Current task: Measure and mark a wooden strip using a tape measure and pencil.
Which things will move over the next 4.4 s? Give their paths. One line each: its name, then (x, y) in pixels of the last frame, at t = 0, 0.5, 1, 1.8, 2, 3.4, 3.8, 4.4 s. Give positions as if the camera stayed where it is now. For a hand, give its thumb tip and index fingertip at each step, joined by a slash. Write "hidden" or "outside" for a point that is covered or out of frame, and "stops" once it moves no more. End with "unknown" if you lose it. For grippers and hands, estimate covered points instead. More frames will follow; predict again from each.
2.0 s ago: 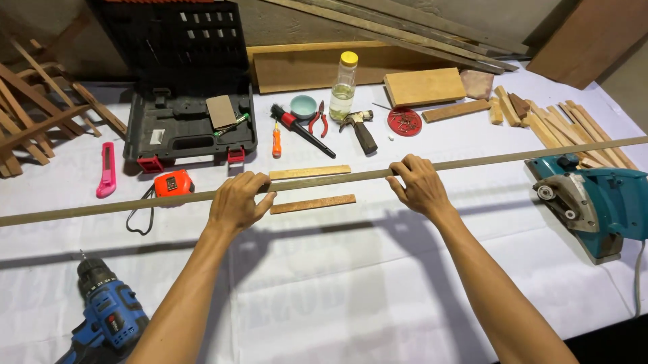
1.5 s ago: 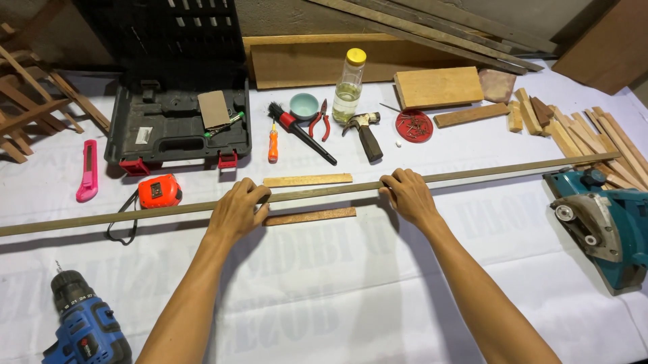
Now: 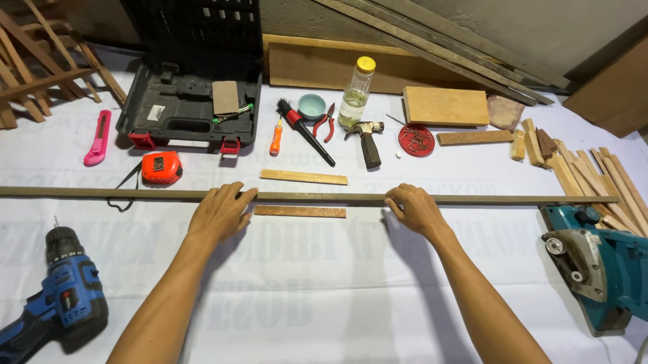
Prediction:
blue cordless drill: (63, 301) (63, 301) (63, 301) outside outside outside outside hidden
left hand: (246, 216)/(252, 191) (170, 245)/(170, 232) (2, 359)/outside outside outside outside outside outside/(194, 360)
right hand: (387, 202)/(388, 194) (291, 219)/(294, 216) (82, 272)/(97, 256) outside outside outside outside outside

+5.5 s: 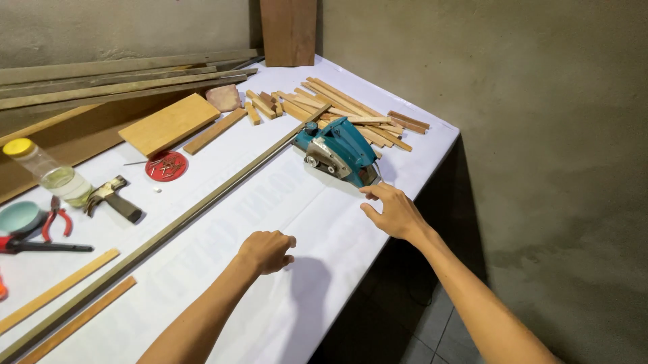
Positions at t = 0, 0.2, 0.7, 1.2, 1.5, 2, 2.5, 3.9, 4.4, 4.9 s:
long gray-brown wooden strip: (15, 351) (15, 351) (15, 351) (15, 351) (15, 351) (15, 351) (15, 351) (15, 351) (90, 265) (65, 285)
teal electric planer: (339, 152) (339, 152) (339, 152) (340, 146) (344, 145) (385, 101) (399, 94) (394, 83) (366, 92) (366, 92)
left hand: (291, 259)/(289, 246) (308, 214)/(305, 205) (318, 170)/(303, 174) (319, 120)/(313, 109) (321, 118)/(318, 112) (359, 81)/(353, 74) (373, 79)/(367, 74) (340, 126)/(337, 119) (263, 160)/(255, 153) (232, 175)/(228, 171)
right hand: (363, 206)/(363, 191) (376, 175)/(374, 162) (369, 131)/(367, 123) (337, 125)/(337, 115) (343, 117)/(341, 111) (380, 77)/(381, 80) (393, 73)/(392, 75) (386, 76)/(386, 56) (293, 135)/(284, 124) (276, 142)/(271, 139)

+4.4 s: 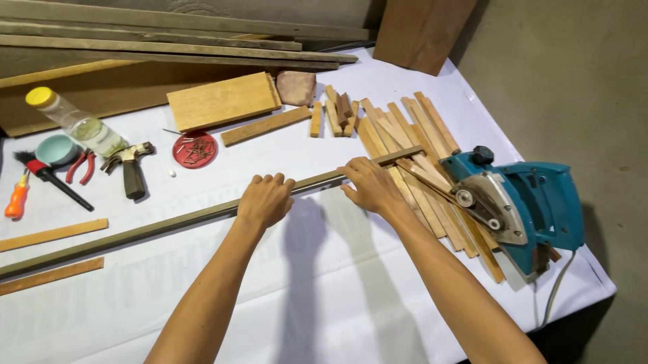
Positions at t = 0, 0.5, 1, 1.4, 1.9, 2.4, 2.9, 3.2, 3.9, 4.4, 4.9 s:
long gray-brown wooden strip: (20, 269) (9, 269) (33, 264) (32, 270) (65, 255) (77, 257) stops
left hand: (291, 202)/(286, 188) (248, 203)/(247, 196) (224, 213)/(224, 203) (245, 210)/(244, 201) (225, 214)/(226, 204) (152, 266)/(145, 261) outside outside outside outside outside
right hand: (343, 188)/(339, 169) (324, 181)/(319, 173) (338, 182)/(336, 170) (344, 178)/(343, 171) (345, 178)/(347, 168) (257, 194)/(257, 183) (10, 290)/outside outside outside outside outside

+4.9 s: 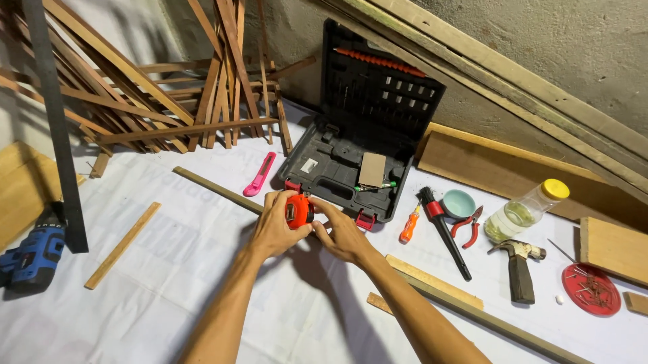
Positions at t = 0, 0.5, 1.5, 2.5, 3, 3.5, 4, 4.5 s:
orange tape measure: (298, 210) (302, 215) (492, 318) outside outside outside outside outside
left hand: (310, 226)/(294, 190) (314, 230)/(297, 196) (551, 340)/(540, 341) outside outside outside outside outside
right hand: (314, 225)/(312, 197) (322, 252)/(320, 204) (556, 334)/(541, 331) outside outside outside outside outside

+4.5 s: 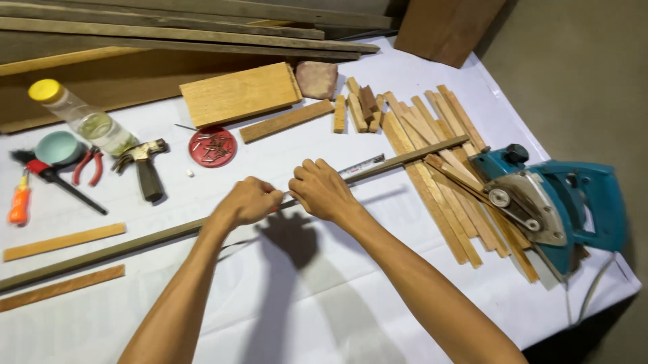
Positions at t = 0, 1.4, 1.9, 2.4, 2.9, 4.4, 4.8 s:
orange tape measure: (259, 207) (284, 195) (275, 199) (271, 199) (303, 192) (297, 196) (299, 200)
left hand: (279, 197)/(275, 207) (307, 184)/(301, 190) (295, 187)/(288, 193) (291, 190)/(282, 194) (323, 186)/(308, 199) (309, 196)/(302, 191) (310, 201)/(301, 196)
right hand: (290, 196)/(297, 191) (414, 154)/(418, 153) (357, 171)/(360, 168) (366, 169)/(367, 167) (368, 170)/(368, 169) stops

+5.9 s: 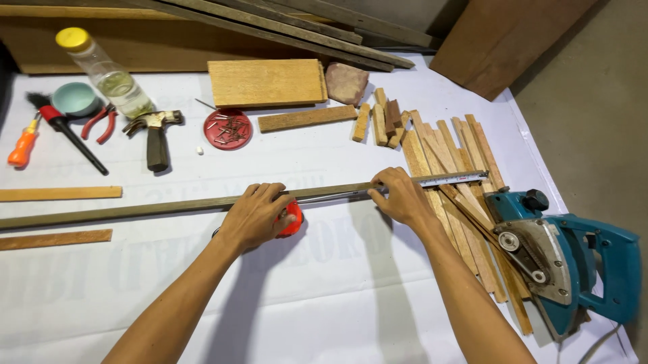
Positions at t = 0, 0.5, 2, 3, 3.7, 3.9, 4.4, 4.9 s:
orange tape measure: (287, 218) (282, 210) (282, 210) (282, 210) (281, 215) (285, 214) (288, 209) (284, 197)
small white chalk piece: (199, 151) (199, 151) (222, 143) (387, 169) (381, 179) stops
left hand: (294, 219)/(290, 197) (212, 219)/(198, 217) (210, 149)/(213, 139) (382, 186)/(383, 169) (299, 212)/(299, 192) (296, 221)/(296, 200) (298, 204)/(298, 201) (304, 195)/(296, 191)
right hand: (371, 195)/(374, 186) (264, 185)/(267, 183) (222, 147)/(221, 139) (391, 175)/(387, 166) (385, 185)/(381, 178) stops

